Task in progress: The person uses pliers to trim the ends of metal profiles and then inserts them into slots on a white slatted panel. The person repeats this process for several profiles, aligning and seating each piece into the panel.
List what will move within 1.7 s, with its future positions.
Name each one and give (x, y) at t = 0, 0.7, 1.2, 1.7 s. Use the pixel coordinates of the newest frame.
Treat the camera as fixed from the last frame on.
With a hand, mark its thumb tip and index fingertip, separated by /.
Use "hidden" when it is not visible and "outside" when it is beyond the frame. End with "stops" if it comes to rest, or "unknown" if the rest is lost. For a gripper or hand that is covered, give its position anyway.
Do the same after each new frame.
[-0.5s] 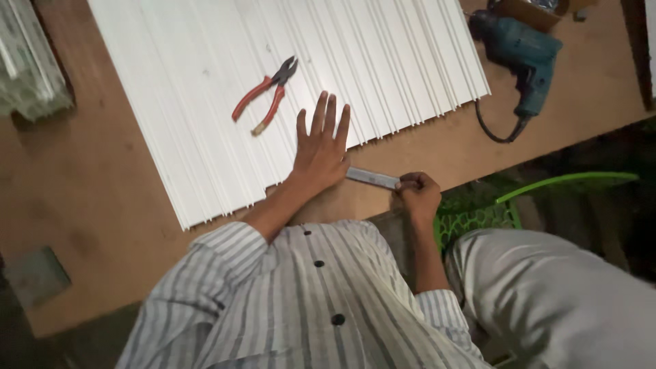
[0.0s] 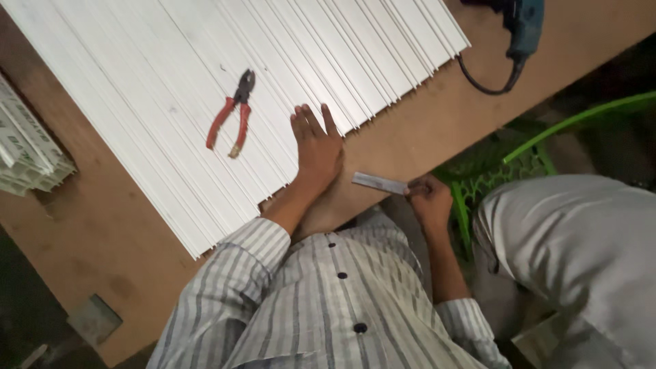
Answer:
short silver metal profile: (382, 184) (373, 165) (360, 156) (360, 154)
left hand: (347, 135)/(326, 86) (341, 141)/(327, 96) (315, 145)/(330, 111) (326, 149)/(332, 110)
right hand: (407, 185)/(410, 180) (391, 167)/(397, 165) (379, 163)/(389, 166) (378, 163)/(382, 169)

